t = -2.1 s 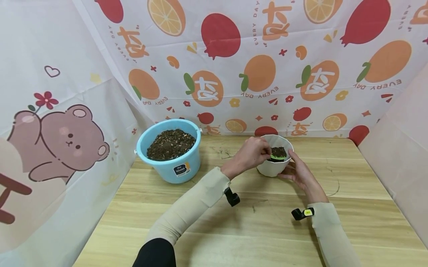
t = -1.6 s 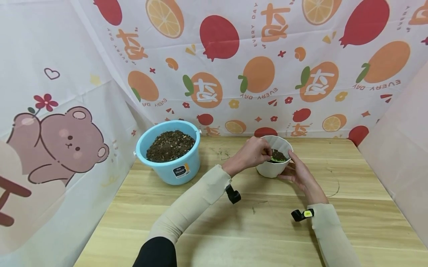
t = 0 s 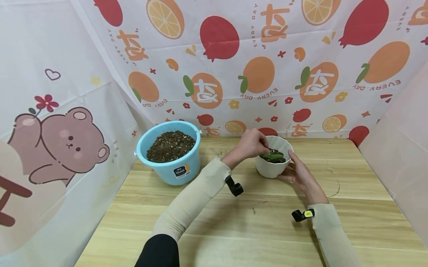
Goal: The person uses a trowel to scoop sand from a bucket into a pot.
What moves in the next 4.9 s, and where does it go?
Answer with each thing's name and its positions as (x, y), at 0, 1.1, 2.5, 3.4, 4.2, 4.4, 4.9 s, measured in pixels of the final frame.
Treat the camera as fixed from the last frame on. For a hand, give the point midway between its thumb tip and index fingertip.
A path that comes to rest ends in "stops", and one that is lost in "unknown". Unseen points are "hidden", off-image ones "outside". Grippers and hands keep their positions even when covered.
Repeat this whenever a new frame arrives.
small green trowel: (275, 157) (266, 140) (219, 127) (190, 128) (174, 132) (173, 133) (169, 137)
left hand: (259, 152) (250, 144) (204, 137) (174, 139) (159, 143) (157, 144) (151, 146)

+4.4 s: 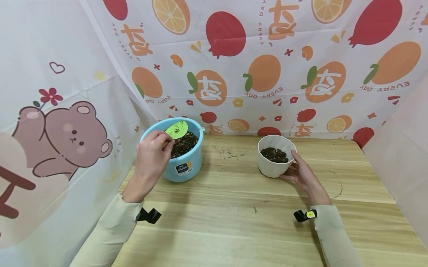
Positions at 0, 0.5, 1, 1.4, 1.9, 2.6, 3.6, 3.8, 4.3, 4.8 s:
small green trowel: (177, 131) (172, 134) (173, 138) (175, 142) (177, 146) (178, 148) (180, 147) (180, 147) stops

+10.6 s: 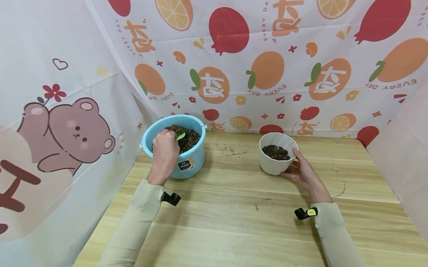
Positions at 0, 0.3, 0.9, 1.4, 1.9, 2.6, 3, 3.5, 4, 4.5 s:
small green trowel: (181, 136) (180, 137) (179, 135) (181, 132) (182, 129) (193, 128) (203, 127) (217, 126) (232, 128) (245, 131)
left hand: (159, 142) (163, 140) (164, 140) (165, 139) (167, 137) (179, 137) (188, 136) (202, 135) (216, 136) (229, 139)

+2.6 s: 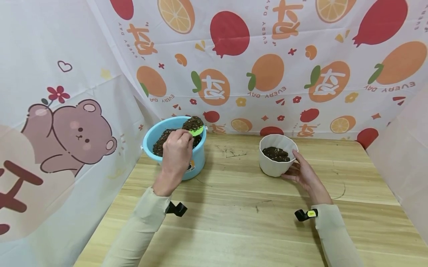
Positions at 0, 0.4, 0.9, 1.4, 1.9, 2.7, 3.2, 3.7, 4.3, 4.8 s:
small green trowel: (195, 129) (204, 128) (218, 127) (232, 129) (246, 132) (267, 143) (275, 147) (278, 149) (278, 151) (280, 152)
left hand: (180, 138) (189, 137) (203, 136) (217, 137) (230, 140) (250, 150) (257, 153) (260, 154) stops

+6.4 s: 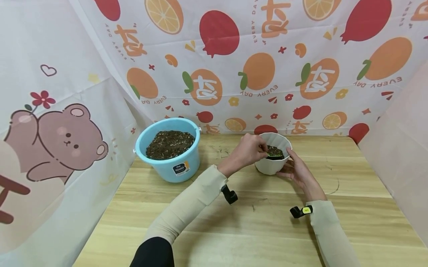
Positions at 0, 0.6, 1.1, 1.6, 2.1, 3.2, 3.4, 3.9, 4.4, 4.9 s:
small green trowel: (275, 155) (274, 155) (271, 152) (268, 148) (269, 146) (268, 142) (265, 140) (254, 133) (232, 130) (211, 128)
left hand: (257, 154) (256, 152) (253, 148) (249, 142) (247, 141) (249, 142) (247, 142) (236, 142) (215, 142) (193, 141)

